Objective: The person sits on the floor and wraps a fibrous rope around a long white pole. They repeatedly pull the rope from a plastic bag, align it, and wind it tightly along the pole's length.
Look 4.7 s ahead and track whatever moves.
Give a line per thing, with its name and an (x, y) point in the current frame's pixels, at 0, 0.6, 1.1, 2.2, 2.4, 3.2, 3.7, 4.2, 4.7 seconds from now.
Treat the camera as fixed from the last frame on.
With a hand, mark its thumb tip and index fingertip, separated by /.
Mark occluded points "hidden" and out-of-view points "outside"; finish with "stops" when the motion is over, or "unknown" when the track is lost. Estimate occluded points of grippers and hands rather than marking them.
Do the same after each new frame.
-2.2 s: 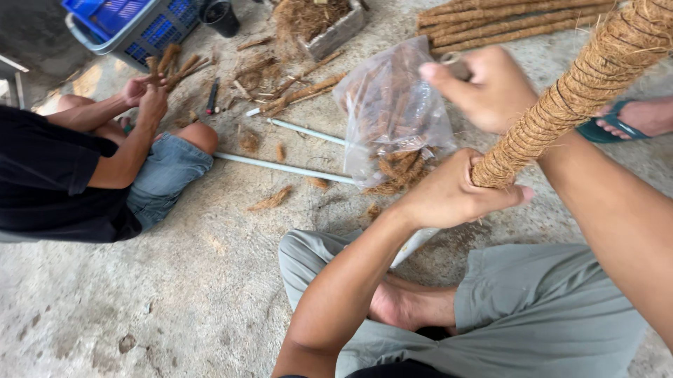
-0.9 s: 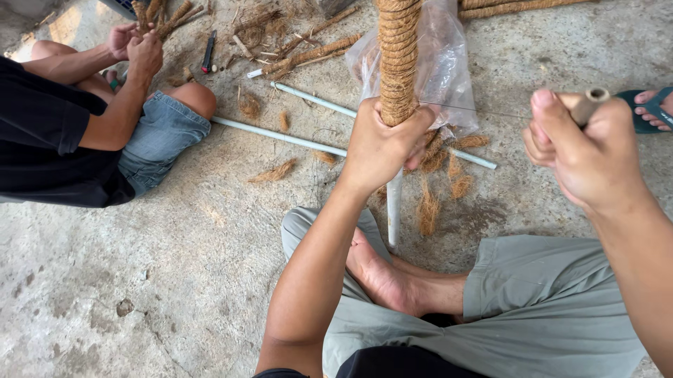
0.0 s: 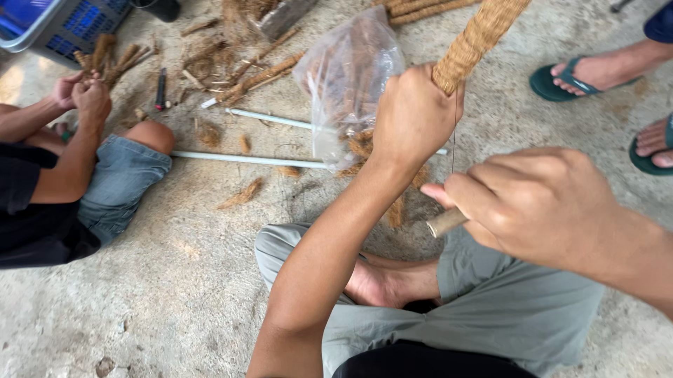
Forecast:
white pole wrapped in coconut fiber: (450, 73) (546, 185) (496, 265) (428, 75) (410, 68) (374, 89) (404, 81) (530, 42) (532, 193)
small bamboo thread spool: (450, 219) (577, 150) (535, 194) (505, 74) (497, 58) (504, 66) (487, 171) (510, 184) (560, 150)
left hand: (463, 80)/(448, 97) (527, 171)/(515, 176) (473, 247)/(462, 241) (444, 84)/(431, 92) (435, 75)/(423, 99) (409, 98)/(398, 129) (411, 89)/(401, 105) (522, 55)/(500, 65) (509, 179)/(499, 181)
right hand: (447, 198)/(480, 198) (562, 143)/(566, 129) (505, 209)/(558, 219) (471, 74)/(490, 114) (459, 58)/(488, 98) (468, 63)/(477, 106) (455, 148)/(483, 175) (503, 152)/(550, 174) (570, 147)/(553, 136)

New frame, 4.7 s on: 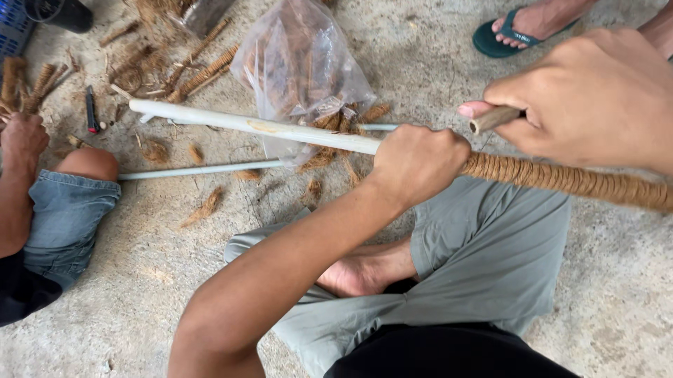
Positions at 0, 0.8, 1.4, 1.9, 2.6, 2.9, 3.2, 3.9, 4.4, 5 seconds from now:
white pole wrapped in coconut fiber: (478, 166) (408, 226) (347, 132) (317, 89) (295, 91) (324, 69) (367, 50) (488, 206) (409, 247) (316, 178)
small bamboo thread spool: (495, 119) (435, 186) (420, 134) (399, 63) (429, 97) (402, 182) (391, 196) (539, 118) (437, 201) hidden
left hand: (454, 155)/(445, 158) (390, 200)/(387, 196) (357, 142)/(348, 129) (342, 95)/(343, 122) (324, 98)/(321, 127) (330, 88)/(327, 99) (372, 66)/(363, 73) (454, 186)/(442, 187) (387, 227)/(386, 216) (316, 197)/(307, 200)
right hand: (504, 115)/(486, 104) (411, 190)/(428, 209) (373, 124)/(383, 147) (368, 60)/(388, 100) (397, 92)/(418, 132) (384, 171)/(393, 173) (383, 174)/(411, 177) (505, 139)/(553, 141) (409, 206)/(432, 225) (333, 186)/(350, 202)

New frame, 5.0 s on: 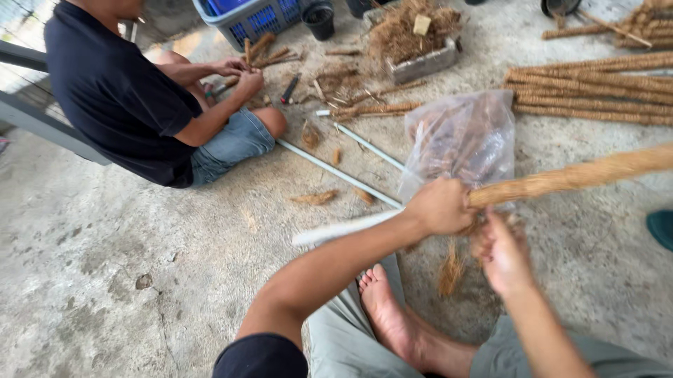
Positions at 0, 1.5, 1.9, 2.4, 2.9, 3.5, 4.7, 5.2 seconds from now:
white pole wrapped in coconut fiber: (484, 196) (466, 216) (545, 217) (500, 227) (507, 228) (504, 224) (516, 225) (518, 214)
small bamboo thread spool: hidden (487, 248) (499, 250) (514, 252) (510, 257) (517, 249) (538, 256) (555, 257)
left hand: (473, 211)/(460, 208) (464, 231)/(451, 240) (544, 233)/(523, 233) (495, 235)/(480, 233) (501, 234)/(478, 230) (499, 236)/(484, 232) (503, 226)/(491, 226) (507, 221)/(493, 219)
right hand: (490, 212)/(496, 236) (474, 237)/(477, 257) (546, 238)/(546, 257) (501, 243)/(502, 264) (501, 248)/(496, 257) (506, 239)/(504, 260) (524, 242)/(517, 259) (541, 243)/(535, 259)

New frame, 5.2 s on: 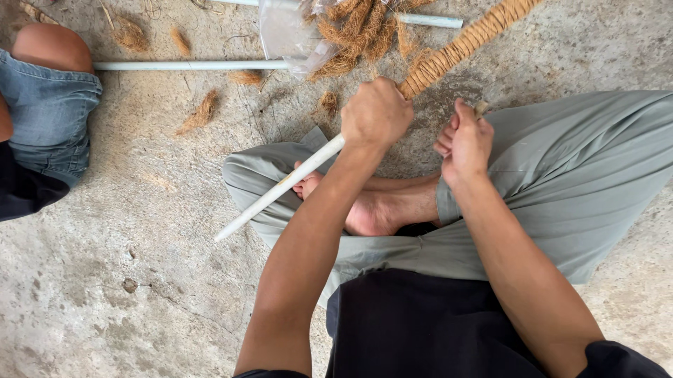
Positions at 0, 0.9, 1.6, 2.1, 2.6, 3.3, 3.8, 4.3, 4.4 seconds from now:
white pole wrapped in coconut fiber: (415, 82) (449, 157) (439, 246) (361, 174) (349, 148) (356, 145) (360, 146) stops
small bamboo thread spool: (480, 109) (448, 131) (461, 186) (385, 147) (381, 142) (390, 149) (392, 152) stops
left hand: (406, 101)/(391, 106) (426, 153)/(419, 161) (430, 218)/(415, 219) (339, 163)/(342, 157) (360, 170)/(353, 170) (370, 162)/(367, 174) (376, 164)/(367, 177) (376, 166)/(370, 185) (375, 167)/(371, 186)
right hand: (459, 99)/(459, 124) (461, 130)/(461, 131) (438, 198)/(464, 216) (367, 155)/(366, 169) (365, 148)/(379, 164) (372, 150)/(385, 168) (376, 155)/(386, 171) stops

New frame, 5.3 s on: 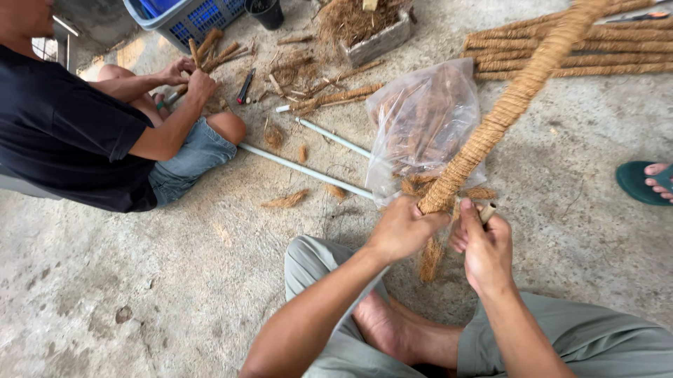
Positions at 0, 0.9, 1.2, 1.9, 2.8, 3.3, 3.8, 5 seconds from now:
white pole wrapped in coconut fiber: (437, 197) (462, 118) (413, 110) (408, 134) (418, 83) (472, 203) (513, 320) (378, 164)
small bamboo thread spool: (486, 214) (541, 134) (483, 111) (479, 127) (496, 228) (538, 229) (574, 230) (494, 250)
left hand: (444, 218)/(430, 230) (481, 130)/(477, 126) (435, 109)/(431, 125) (434, 136)/(423, 165) (420, 96)/(412, 112) (467, 203)/(460, 210) (496, 288)/(484, 278) (395, 161)/(384, 177)
right hand: (466, 206)/(467, 231) (508, 125)/(510, 164) (453, 109)/(462, 144) (453, 123)/(456, 154) (471, 199)/(487, 229) (515, 217)/(508, 214) (542, 233)/(585, 263) (463, 228)/(472, 266)

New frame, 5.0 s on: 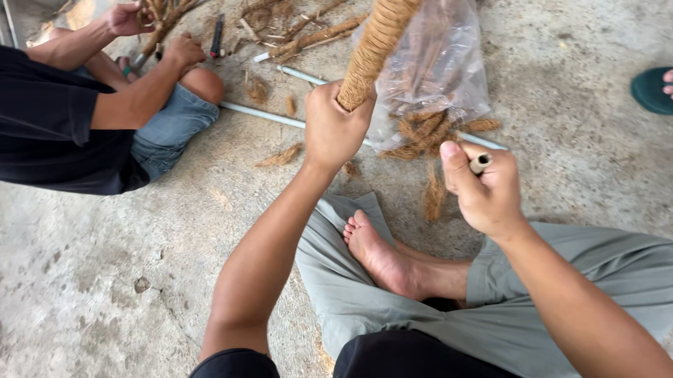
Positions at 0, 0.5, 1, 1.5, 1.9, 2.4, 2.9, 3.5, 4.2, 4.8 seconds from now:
white pole wrapped in coconut fiber: (353, 92) (359, 80) (407, 62) (571, 32) (542, 225) (520, 250) (462, 196) (415, 161) (414, 179) (421, 165)
small bamboo thread spool: (480, 164) (518, 144) (489, 189) (504, 234) (587, 185) (593, 198) (472, 204) (455, 179) (459, 191) (467, 191)
left hand: (371, 87)/(362, 106) (392, 72)/(388, 103) (423, 60)/(414, 82) (555, 49)/(546, 28) (514, 200)/(503, 203) (498, 224)/(490, 214) (466, 166)/(467, 164) (417, 168)/(408, 172) (420, 182)/(404, 189) (422, 171)/(409, 178)
right hand: (447, 146)/(459, 185) (480, 119)/(509, 169) (463, 165)/(490, 187) (509, 191)/(565, 222) (600, 180)/(589, 175) (557, 201)/(602, 216) (454, 200)/(447, 207) (439, 175)/(447, 192) (445, 185)/(446, 203) (452, 185)/(452, 205)

